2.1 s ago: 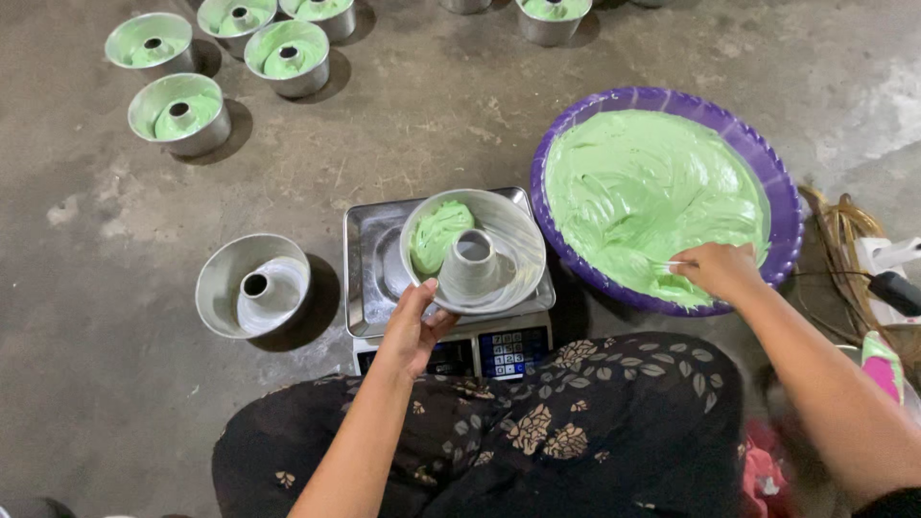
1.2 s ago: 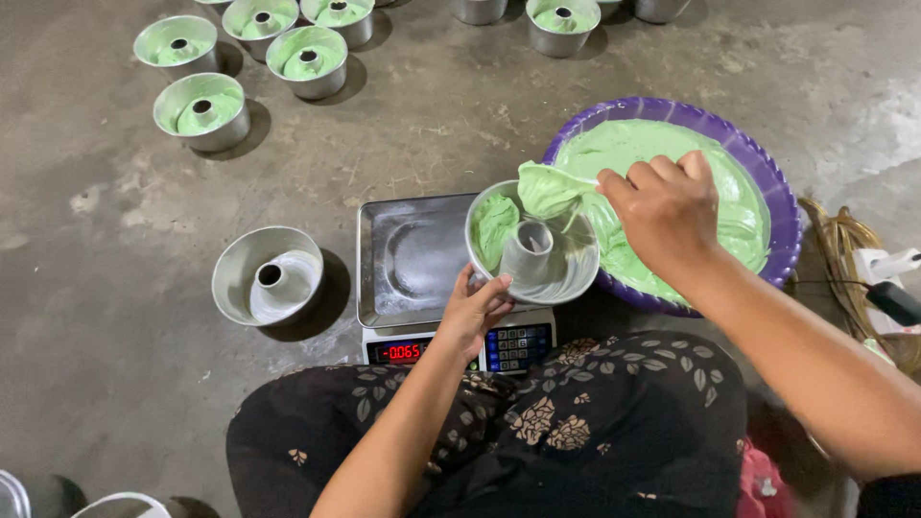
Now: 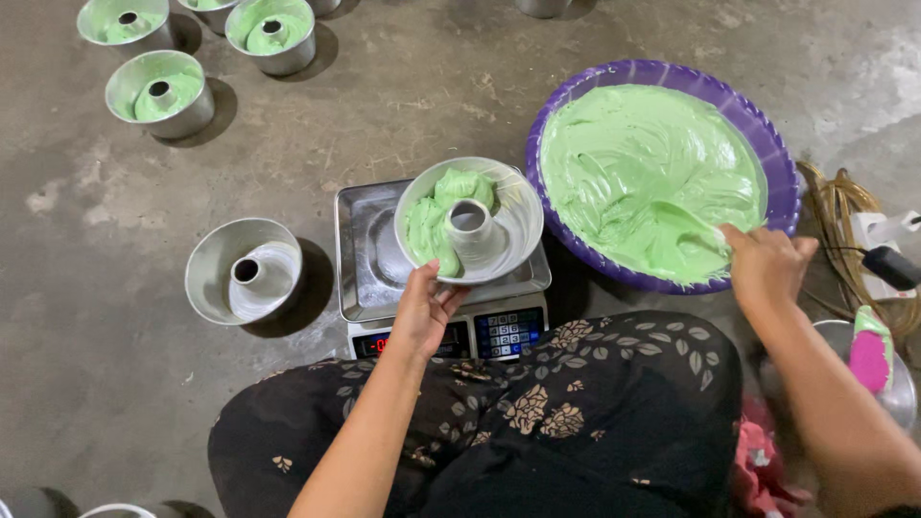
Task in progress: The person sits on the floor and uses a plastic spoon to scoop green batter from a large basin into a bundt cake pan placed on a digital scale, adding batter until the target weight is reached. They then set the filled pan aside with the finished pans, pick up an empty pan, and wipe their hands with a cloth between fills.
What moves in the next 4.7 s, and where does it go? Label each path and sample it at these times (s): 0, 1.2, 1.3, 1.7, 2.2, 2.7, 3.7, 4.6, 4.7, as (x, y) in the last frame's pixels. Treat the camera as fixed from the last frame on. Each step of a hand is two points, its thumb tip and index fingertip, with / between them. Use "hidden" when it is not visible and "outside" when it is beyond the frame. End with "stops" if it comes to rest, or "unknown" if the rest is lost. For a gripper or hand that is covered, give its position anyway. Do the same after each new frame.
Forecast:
white plastic spoon: (694, 230) (509, 163) (500, 170) (625, 130) (707, 250) (649, 203) (451, 222) (715, 217) (702, 193)
left hand: (432, 263)/(440, 255) (445, 260)/(447, 251) (432, 258)/(437, 257) (435, 279)/(433, 275) (365, 258)/(360, 249) (383, 256)/(379, 246) (369, 269)/(363, 258) (387, 267)/(383, 255) (389, 264)/(385, 253)
right hand: (735, 245)/(717, 240) (547, 178)/(552, 177) (534, 182)/(534, 179) (631, 197)/(630, 175) (762, 277)/(747, 259) (685, 223)/(680, 213) (483, 246)/(471, 241) (747, 241)/(747, 231) (735, 218)/(733, 209)

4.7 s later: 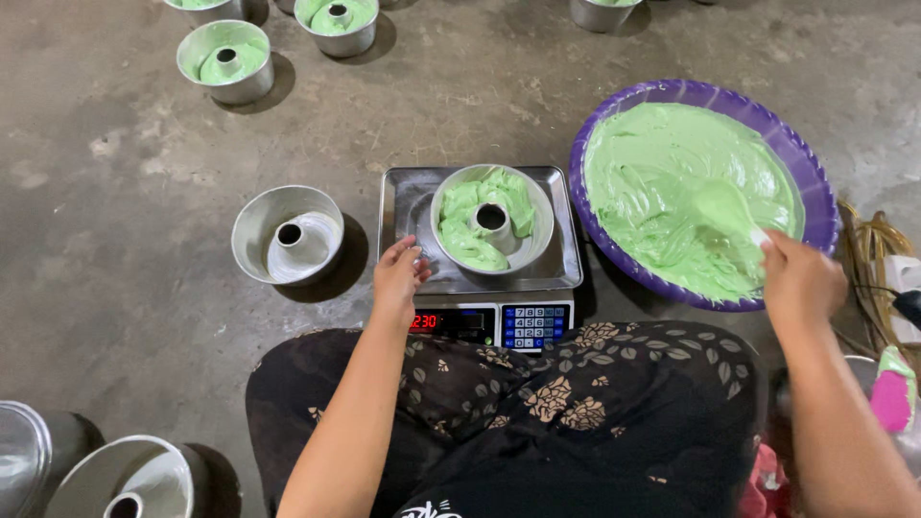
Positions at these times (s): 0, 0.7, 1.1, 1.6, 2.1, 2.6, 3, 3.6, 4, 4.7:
white plastic spoon: (734, 219) (587, 180) (558, 182) (574, 169) (503, 246) (637, 174) (589, 183) (488, 232) (469, 235) (446, 219)
left hand: (417, 251)/(414, 239) (414, 254)/(411, 242) (414, 255)/(410, 243) (438, 259)/(439, 246) (439, 259)/(446, 253) (424, 257)/(435, 255) (443, 257)/(448, 249) (460, 255)/(450, 240) (451, 209)/(458, 212) (435, 222)/(439, 219)
right hand: (765, 247)/(764, 238) (610, 229)/(599, 221) (599, 226)/(589, 219) (630, 199)/(622, 186) (541, 262)/(541, 256) (661, 204)/(641, 205) (637, 189)/(639, 187) (472, 216)/(480, 205) (459, 223)/(461, 219) (447, 202)/(447, 180)

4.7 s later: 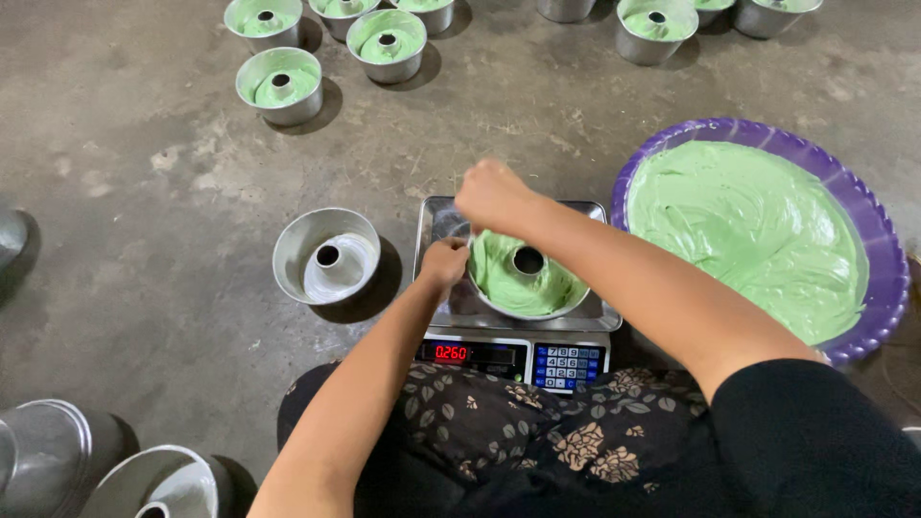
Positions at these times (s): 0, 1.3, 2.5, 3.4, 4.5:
white plastic spoon: (479, 248) (534, 215) (544, 224) (784, 320) (708, 197)
aluminum bundt pan: (528, 263) (518, 263) (509, 249) (501, 253) (397, 96)
left hand: (467, 248)/(471, 244) (468, 281)/(464, 279) (475, 280)/(467, 277) (460, 277)/(452, 270) (387, 153)/(373, 141)
right hand: (481, 231)/(483, 209) (555, 201)/(565, 203) (582, 235)/(577, 226) (831, 366)/(813, 330) (718, 248)/(723, 221)

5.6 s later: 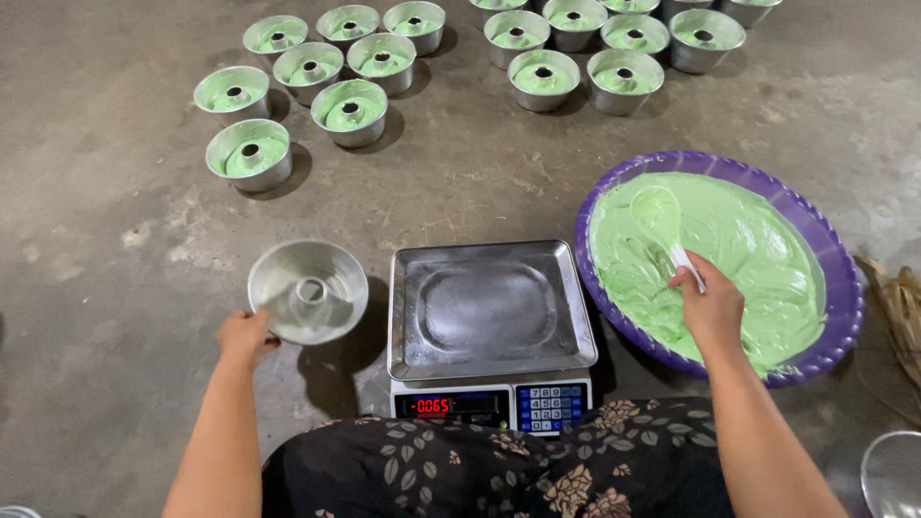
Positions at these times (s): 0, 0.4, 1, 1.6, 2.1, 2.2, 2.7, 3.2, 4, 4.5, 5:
white plastic spoon: (665, 230) (752, 281) (692, 325) (677, 202) (616, 249) (616, 259) (716, 319) (685, 331) (591, 242) (638, 214) (748, 317)
aluminum bundt pan: (308, 292) (410, 239) (487, 300) (578, 306) (602, 311) (594, 318) (563, 308) (527, 301) (558, 302) (573, 306) (524, 306)
left hand: (272, 311)/(269, 316) (364, 274)/(368, 277) (428, 319)/(434, 320) (528, 316)/(515, 309) (551, 316)/(535, 304) (557, 327)/(525, 302) (501, 327)/(516, 325) (471, 331)/(478, 325) (521, 334)/(499, 324) (535, 346)/(520, 334) (476, 347)/(479, 343)
right hand: (685, 274)/(684, 255) (788, 303)/(766, 286) (716, 325)/(712, 321) (699, 244)/(698, 230) (709, 251)/(693, 248) (698, 262)/(673, 256) (729, 312)/(729, 308) (699, 334)/(705, 332) (632, 254)/(643, 249) (680, 252)/(680, 245) (764, 325)/(758, 324)

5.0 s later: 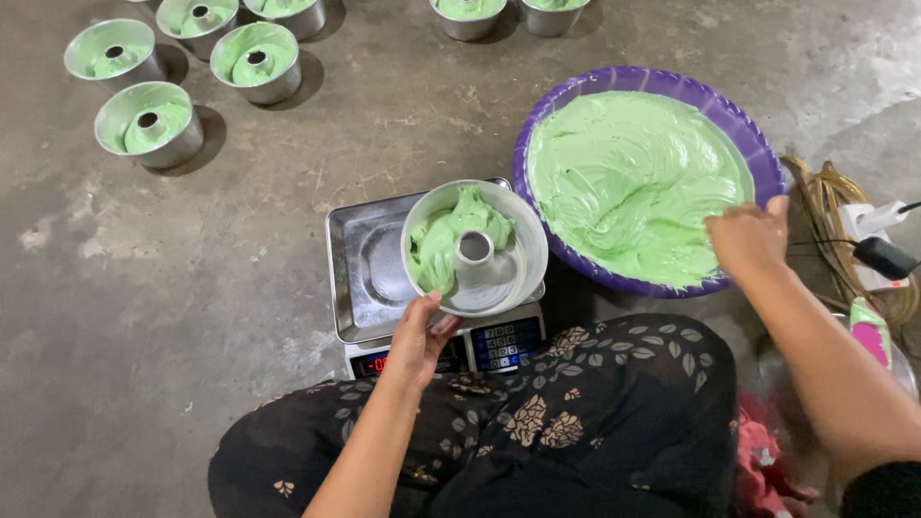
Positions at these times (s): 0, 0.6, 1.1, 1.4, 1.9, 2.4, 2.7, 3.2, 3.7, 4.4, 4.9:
white plastic spoon: (691, 230) (611, 162) (506, 162) (484, 174) (701, 180) (707, 232) (676, 220) (601, 202) (481, 214) (705, 247) (444, 265)
aluminum bundt pan: (473, 249) (487, 232) (472, 223) (447, 229) (450, 240) stops
left hand: (434, 297)/(438, 293) (455, 277)/(449, 271) (454, 274)/(447, 268) (434, 275)/(434, 274) (390, 298)/(383, 291) (350, 275)/(342, 265) (350, 275)/(344, 265) (354, 280)/(349, 270) (360, 282)/(357, 272) (369, 281)/(364, 270) (414, 271)/(412, 265)
right hand: (705, 235)/(700, 235) (638, 191)/(640, 186) (547, 175)/(556, 176) (518, 194)/(519, 195) (724, 234)/(713, 212) (753, 275)/(736, 259) (717, 244)/(705, 233) (618, 217)/(609, 215) (530, 239)/(524, 233) (757, 273)/(738, 254) (484, 245)/(479, 249)

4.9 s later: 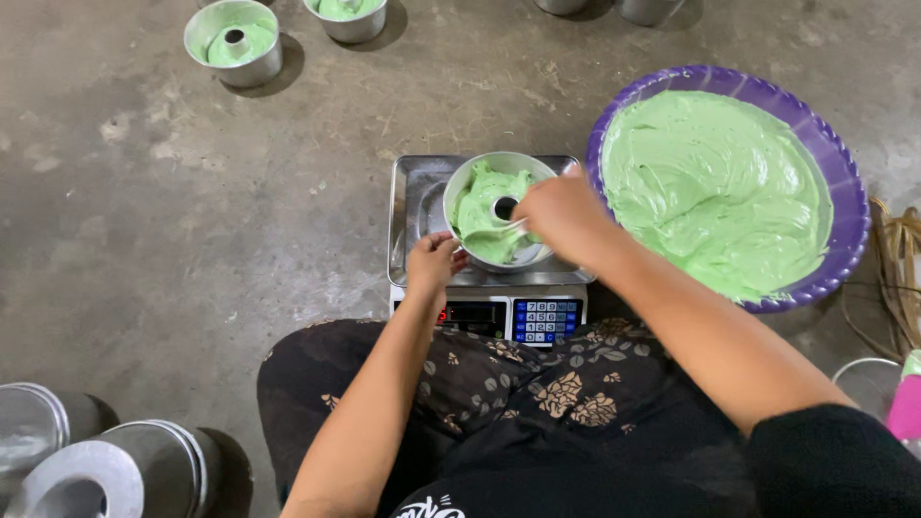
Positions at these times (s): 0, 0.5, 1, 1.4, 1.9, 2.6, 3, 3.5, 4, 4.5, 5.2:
white plastic spoon: (492, 235) (486, 207) (517, 165) (460, 208) (455, 199) (471, 180) (520, 188) (798, 113) (750, 265) (692, 233) (583, 164)
aluminum bundt pan: (502, 211) (517, 214) (508, 221) (504, 219) (492, 221) (492, 219) (484, 218) (481, 207) stops
left hand: (456, 237)/(454, 231) (470, 237)/(460, 221) (478, 265)/(470, 260) (447, 206)/(450, 203) (436, 215)/(425, 209) (435, 209)/(427, 205) (476, 261)/(479, 259) (430, 227)/(446, 228) (367, 226)/(377, 222) (376, 231)/(384, 229) (388, 233)/(393, 229)
right hand: (536, 222)/(529, 226) (508, 209)/(492, 191) (525, 136)/(533, 116) (463, 183)/(465, 164) (475, 184)/(472, 169) (491, 164)/(497, 158) (559, 195)/(556, 188) (830, 182)/(842, 176) (807, 313)/(781, 286) (742, 261)/(733, 246) (614, 216)/(600, 204)

